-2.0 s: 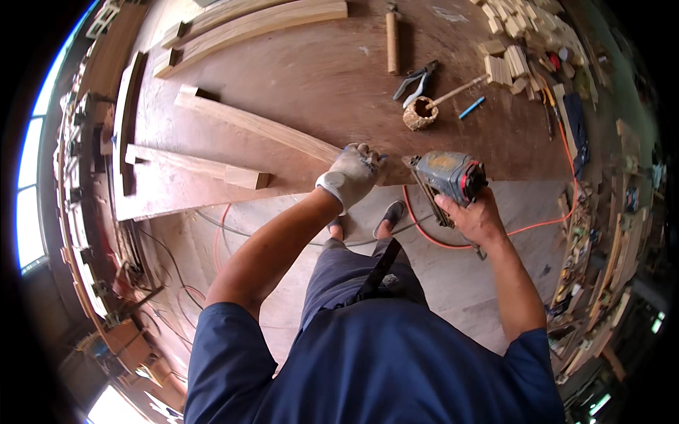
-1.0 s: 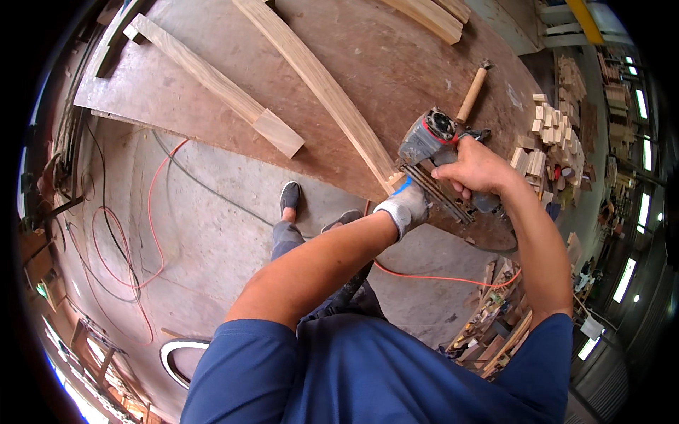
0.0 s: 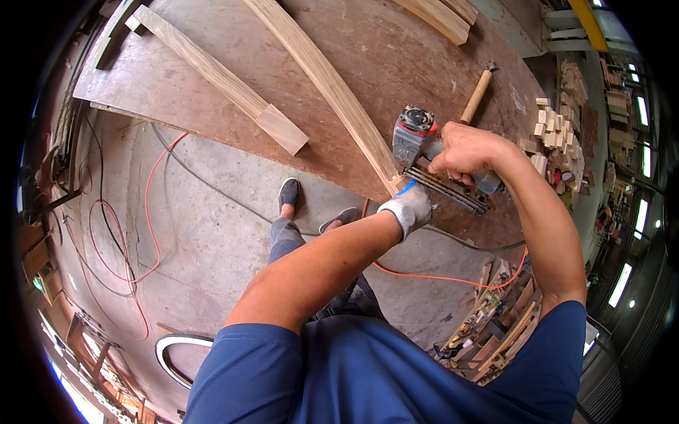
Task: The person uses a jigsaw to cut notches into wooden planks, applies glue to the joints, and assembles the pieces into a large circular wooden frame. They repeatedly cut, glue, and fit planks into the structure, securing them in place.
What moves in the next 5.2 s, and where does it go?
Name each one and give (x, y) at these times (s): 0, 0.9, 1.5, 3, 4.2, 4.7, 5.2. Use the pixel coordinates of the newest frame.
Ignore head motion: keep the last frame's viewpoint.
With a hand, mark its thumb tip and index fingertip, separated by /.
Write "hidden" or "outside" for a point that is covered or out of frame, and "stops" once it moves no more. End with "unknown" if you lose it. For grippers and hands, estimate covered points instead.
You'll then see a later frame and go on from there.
grey and red pneumatic nail gun: (430, 154) (510, 243) (501, 211) hidden hidden (500, 218) (500, 218)
curved wooden plank with end blocks: (331, 87) (315, 65) (245, 28) (215, 48) (148, 23) stops
curved wooden plank with end blocks: (220, 77) (220, 77) (220, 77) (190, 52) (135, 23) stops
curved wooden plank with end block: (430, 16) (430, 16) (430, 16) (430, 16) outside (249, 6) (291, 91)
curved wooden plank with end block: (439, 11) (439, 11) (439, 11) (439, 11) outside (278, 15) (309, 80)
left hand: (424, 209)/(422, 202) (393, 179)/(390, 173) (322, 140)/(315, 101) (252, 141)/(208, 102) (170, 93)/(153, 69) (313, 137)/(333, 108) (324, 167)/(332, 128)
right hand: (436, 172)/(461, 177) (492, 247)/(498, 245) (480, 213)/(493, 205) (264, 183)/(263, 138) (409, 39)/(423, 14) (341, 166)/(368, 134) (386, 205)/(402, 193)

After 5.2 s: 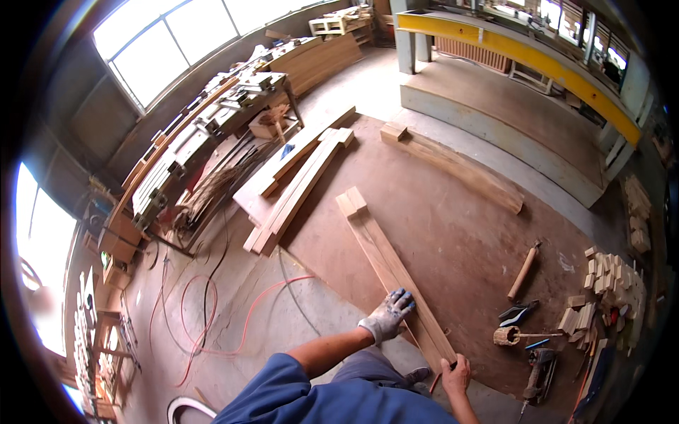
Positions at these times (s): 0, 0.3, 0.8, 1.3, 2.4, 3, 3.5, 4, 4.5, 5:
curved wooden plank with end block: (388, 278) (391, 281) (385, 284) (387, 291) (402, 296) (399, 301) (402, 302) (410, 301) stops
curved wooden plank with end block: (401, 271) (403, 273) (399, 277) (422, 280) (431, 288) stops
small wooden block: hidden hidden hidden hidden (572, 326) (567, 320) (530, 356) (496, 372) (497, 362) (492, 345)
small wooden block: hidden hidden hidden hidden (578, 328) (572, 323) (532, 358) (505, 371) stops
left hand: (403, 327)/(413, 303) (406, 325)/(415, 300) (397, 333)/(406, 304) (400, 332)/(418, 322) (411, 320)/(425, 315) (407, 324)/(422, 315) (411, 323)/(424, 315) (421, 329)/(439, 318) (481, 354)/(482, 357) (481, 334)/(482, 338)
right hand: (442, 361)/(457, 355) (446, 355)/(455, 349) (435, 363)/(444, 360) (475, 346)/(465, 352) (502, 371)/(497, 373) (553, 325)/(572, 325) (512, 366)/(530, 363) (482, 380)/(495, 377) (482, 374)/(482, 373) (526, 329)/(523, 333)

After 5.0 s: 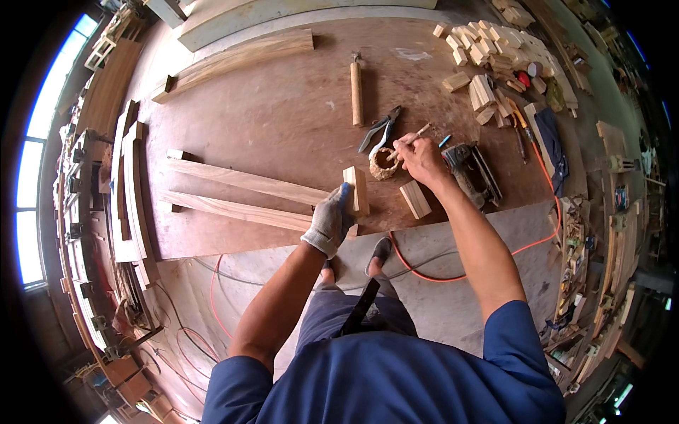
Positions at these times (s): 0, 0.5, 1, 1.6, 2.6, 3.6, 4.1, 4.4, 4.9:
thin wooden glue stick: (410, 141) (425, 148) (432, 156) (427, 167) (424, 190) (433, 184) (410, 223) (419, 206) (410, 223)
small wooden block: (355, 191) (356, 185) (359, 181) (368, 181) (365, 182) (364, 186) (355, 182) stops
left hand: (344, 185)/(356, 187) (340, 179)/(357, 183) (342, 177)/(362, 179) (353, 176)/(374, 179) (349, 175)/(370, 176) (348, 176)/(371, 181) (339, 175)/(362, 176) stops
right hand: (396, 142)/(399, 149) (416, 140)/(415, 150) (436, 144)/(429, 154) (444, 156)/(433, 162) (436, 183)/(425, 186) (441, 183)/(430, 179) (415, 228)/(405, 224) (422, 216)/(411, 209) (415, 233)/(403, 227)

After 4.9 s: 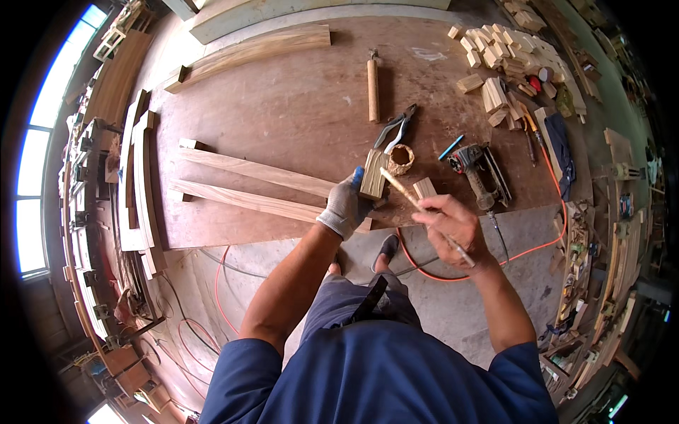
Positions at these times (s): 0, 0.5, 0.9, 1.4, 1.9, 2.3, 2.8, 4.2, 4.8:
grey and red pneumatic nail gun: (481, 173) (481, 173) (481, 173) (481, 173) (496, 172) (514, 188) (448, 232) (425, 234) (434, 235)
thin wooden glue stick: (428, 217) (449, 184) (445, 148) (429, 137) stops
small wooden block: (375, 174) (374, 180) (357, 188) hidden hidden hidden hidden hidden hidden
left hand: (355, 168)/(376, 170) (357, 173)/(379, 174) (338, 180)/(355, 181) (347, 232)/(359, 213) (351, 236)/(360, 214) (354, 229)/(360, 216) (354, 230)/(361, 217) (357, 231)/(360, 223) (358, 232)/(360, 222)
right hand: (431, 228)/(420, 222) (459, 185)/(447, 180) (440, 142)/(436, 146) (446, 174)/(451, 165) (470, 189)/(483, 165) (482, 205)/(489, 195) (416, 258)/(416, 247) (403, 256)/(405, 244) (413, 257)/(415, 247)

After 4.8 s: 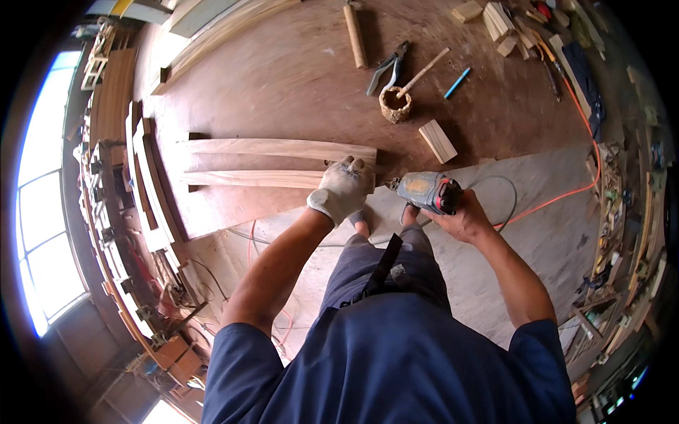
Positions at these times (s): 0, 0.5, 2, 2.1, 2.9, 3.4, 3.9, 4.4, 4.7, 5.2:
grey and red pneumatic nail gun: (431, 194) (278, 190) (215, 203) (217, 206) (480, 156) (510, 108) (519, 113) stops
thin wooden glue stick: (423, 72) (423, 72) (423, 72) (423, 72) (423, 72) (423, 72) (423, 72) (420, 72) (428, 87) (446, 94)
curved wooden plank with end block: (276, 178) (266, 173) (267, 168) (266, 169) (223, 187) stops
small wooden block: hidden (339, 180) (366, 172) (366, 172) (319, 191) (288, 205) (275, 203) stops
small wooden block: (437, 141) (437, 141) (437, 141) (437, 141) (437, 141) (437, 141) (419, 179) (362, 155) (355, 163) (364, 129)
left hand: (365, 190)/(366, 180) (384, 181)/(383, 170) (406, 162)/(404, 156) (406, 158)/(404, 152) (335, 196)/(342, 186) (288, 204)/(290, 193) (401, 191)/(408, 161) (359, 169)/(354, 143) (360, 179)/(351, 157) (344, 124)/(366, 125)
right hand: (427, 214)/(429, 202) (396, 175)/(396, 157) (315, 161)/(320, 146) (315, 162)/(320, 146) (496, 155)/(509, 149) (504, 123)/(512, 109) (423, 191)/(424, 168) (411, 75)/(419, 78) (421, 85)/(423, 88) (454, 85)/(447, 91)

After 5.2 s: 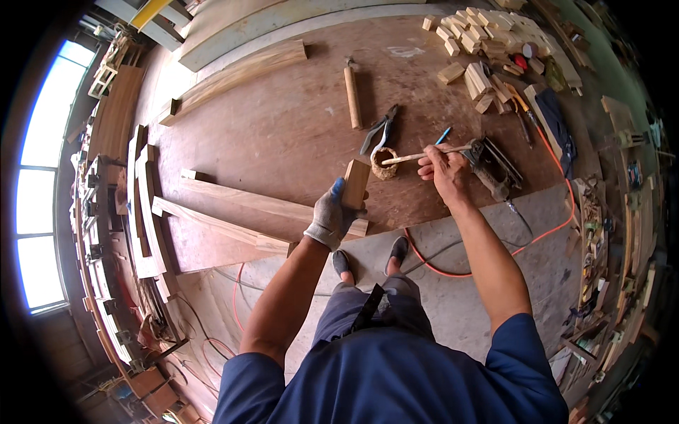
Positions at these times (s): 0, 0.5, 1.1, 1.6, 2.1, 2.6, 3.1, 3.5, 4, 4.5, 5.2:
thin wooden glue stick: (426, 155) (435, 160) (429, 166) (426, 182) (412, 197) (396, 211) (426, 161) (424, 147) (430, 164) (428, 170) (422, 206)
left hand: (338, 179)/(357, 181) (346, 178)/(366, 178) (352, 179)/(373, 178) (350, 176)/(369, 174) (345, 176)/(363, 172) (343, 175)/(358, 170) (337, 175)/(355, 171) (336, 178)/(355, 174) (345, 177)/(364, 172) stops
right hand: (433, 145)/(427, 151) (459, 151)/(449, 156) (448, 161)/(438, 163) (445, 178)/(434, 179) (425, 206)/(418, 197) (405, 243)/(401, 228) (425, 160)/(423, 163) (424, 140)/(419, 147) (454, 154)/(442, 158) (449, 163)/(436, 166) (441, 193)/(430, 195)

